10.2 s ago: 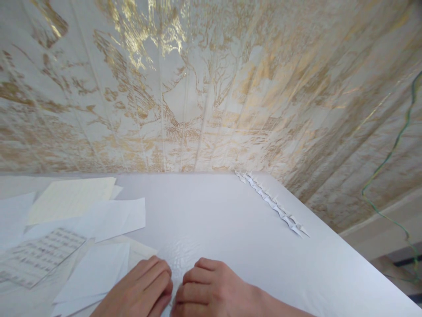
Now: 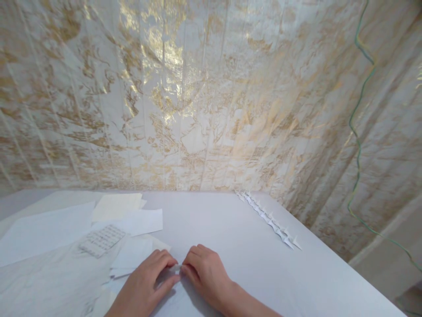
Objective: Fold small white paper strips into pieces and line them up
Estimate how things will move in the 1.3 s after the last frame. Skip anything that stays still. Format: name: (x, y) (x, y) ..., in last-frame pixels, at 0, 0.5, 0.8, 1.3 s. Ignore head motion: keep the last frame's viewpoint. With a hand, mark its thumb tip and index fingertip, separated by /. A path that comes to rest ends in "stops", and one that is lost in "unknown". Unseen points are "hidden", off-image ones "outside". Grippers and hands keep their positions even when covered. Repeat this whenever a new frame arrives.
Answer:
small white folded paper strip: (177, 269) (173, 276) stops
left hand: (177, 271)/(175, 277) (176, 262)/(171, 279) (176, 260)/(169, 276) (174, 257)/(170, 272)
right hand: (181, 268)/(184, 273) (178, 272)/(181, 281) (178, 275)/(178, 283) (177, 268)/(178, 282)

